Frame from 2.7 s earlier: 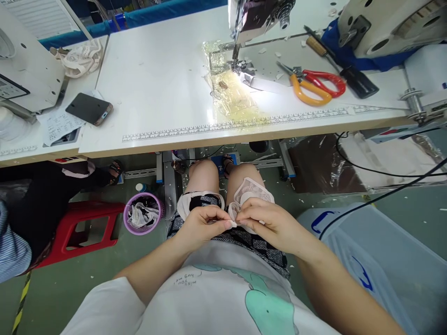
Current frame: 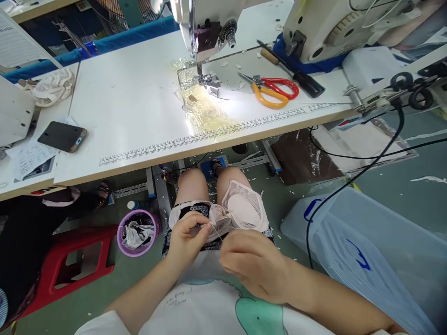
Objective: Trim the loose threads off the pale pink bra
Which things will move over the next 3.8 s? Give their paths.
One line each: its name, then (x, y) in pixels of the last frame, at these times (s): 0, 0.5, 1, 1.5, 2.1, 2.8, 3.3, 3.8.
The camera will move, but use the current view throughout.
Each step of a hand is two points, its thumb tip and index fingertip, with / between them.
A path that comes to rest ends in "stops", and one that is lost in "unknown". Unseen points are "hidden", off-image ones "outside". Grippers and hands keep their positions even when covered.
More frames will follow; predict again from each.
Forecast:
pale pink lace bra: (234, 213) (231, 215) (225, 213) (222, 207) (223, 204) (223, 221) stops
left hand: (211, 225)/(212, 230) (204, 221)/(205, 227) (203, 216)/(202, 217) (204, 217)/(204, 215) (206, 221)/(206, 221) (203, 215)/(200, 218) (198, 212)/(195, 217) (203, 213)/(199, 217)

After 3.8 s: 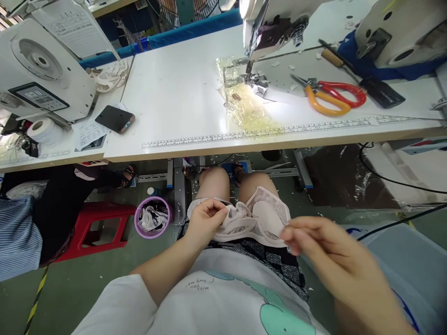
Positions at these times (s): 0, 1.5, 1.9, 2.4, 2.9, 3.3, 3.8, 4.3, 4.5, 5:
pale pink lace bra: (251, 221) (251, 206) (239, 218) (262, 205) (246, 207) (250, 207) (243, 220) (242, 217) (247, 219) (257, 204)
left hand: (231, 208)/(225, 212) (234, 214)/(233, 217) (234, 213)/(231, 214) (234, 214)/(232, 214) (233, 213)/(231, 214) (230, 212)/(228, 213) (233, 211)/(229, 213) (233, 213)/(229, 214) (232, 213)/(228, 213) (234, 216)/(230, 218)
right hand: (291, 235)/(280, 226) (234, 213)/(230, 213) (245, 214)/(242, 212) (234, 217)/(235, 219) (242, 215)/(244, 220) (240, 225)/(235, 220) (249, 226)/(242, 215) (258, 204)/(256, 213) (272, 216)/(269, 224) (232, 216)/(228, 217)

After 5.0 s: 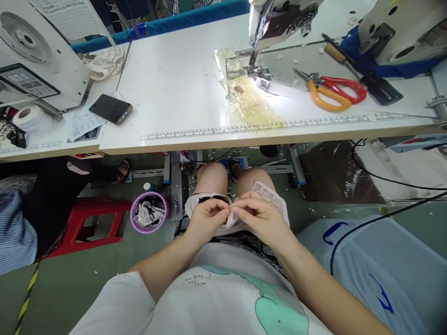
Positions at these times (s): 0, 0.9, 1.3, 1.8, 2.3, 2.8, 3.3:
pale pink lace bra: (257, 197) (244, 207) (245, 209) (253, 201) (255, 204) (264, 200) (252, 205)
left hand: (234, 210)/(230, 212) (233, 210)/(228, 212) (233, 214)/(231, 216) (234, 211)/(230, 212) (232, 209)/(228, 210) (242, 220)/(236, 222) (240, 220)/(235, 222)
right hand: (233, 210)/(228, 211) (242, 218)/(246, 220) (247, 207)/(249, 215) (237, 225)/(238, 233) (230, 225)/(228, 231) (242, 216)/(239, 219) (258, 208)/(255, 214)

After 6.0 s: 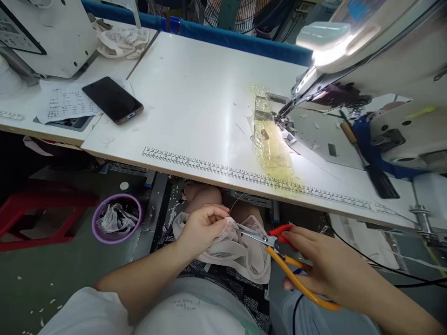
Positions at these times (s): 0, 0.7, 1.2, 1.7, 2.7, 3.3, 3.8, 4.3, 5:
pale pink lace bra: (236, 249) (234, 250) (236, 247) (243, 250) (264, 272) (238, 285) (245, 262) (230, 277) (245, 280)
red and orange scissors: hidden (280, 246) (291, 236) (331, 160) stops
left hand: (233, 222)/(229, 220) (233, 230)/(234, 226) (233, 225)/(233, 222) (218, 227)/(218, 223) (203, 224)/(201, 222) (234, 249)/(231, 252) (241, 270)/(240, 258) (222, 258)/(225, 254) (241, 278)/(240, 281)

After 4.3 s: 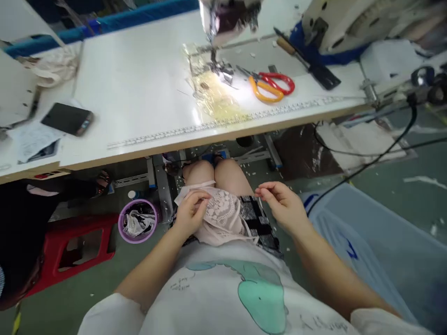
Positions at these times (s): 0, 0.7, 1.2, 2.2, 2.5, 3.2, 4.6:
pale pink lace bra: (220, 214) (232, 211) (232, 214) (236, 218) (237, 222) (236, 226) (238, 227)
left hand: (209, 203)/(212, 201) (228, 211)/(230, 214) (232, 215)/(236, 215) (232, 218)/(235, 222) (232, 222)/(236, 220) (236, 227)/(238, 230) (242, 232)/(241, 231)
right hand: (262, 193)/(258, 194) (253, 233)/(242, 234) (240, 214)/(241, 208) (239, 220)/(233, 212) (239, 221)/(236, 222) (241, 229)/(238, 227) (247, 230)/(248, 234)

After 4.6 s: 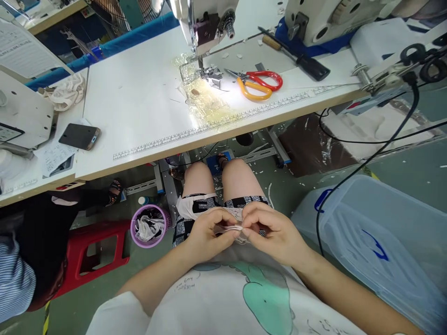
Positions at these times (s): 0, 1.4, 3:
pale pink lace bra: (235, 226) (230, 270) (189, 198)
left hand: (238, 231)/(237, 230) (221, 257)/(220, 255) (178, 193)/(173, 200)
right hand: (243, 228)/(244, 233) (227, 258)/(225, 249) (230, 115)/(229, 121)

